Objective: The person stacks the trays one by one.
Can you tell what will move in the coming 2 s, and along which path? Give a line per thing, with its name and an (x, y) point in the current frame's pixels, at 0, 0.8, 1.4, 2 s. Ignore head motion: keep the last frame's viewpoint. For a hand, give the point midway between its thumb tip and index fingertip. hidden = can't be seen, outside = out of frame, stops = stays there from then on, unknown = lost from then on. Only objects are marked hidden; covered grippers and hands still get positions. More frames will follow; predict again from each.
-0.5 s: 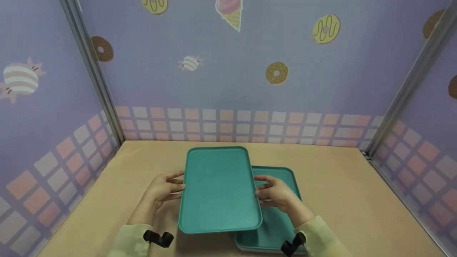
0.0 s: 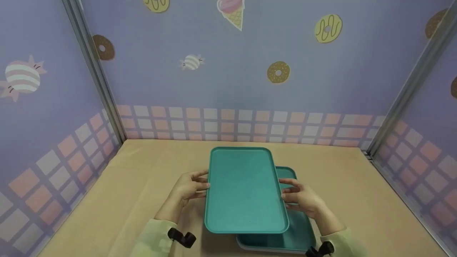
teal plastic tray: (245, 188) (270, 197) (273, 202) (272, 203)
left hand: (208, 174) (232, 183) (236, 187) (235, 188)
right hand: (277, 183) (300, 195) (304, 201) (303, 202)

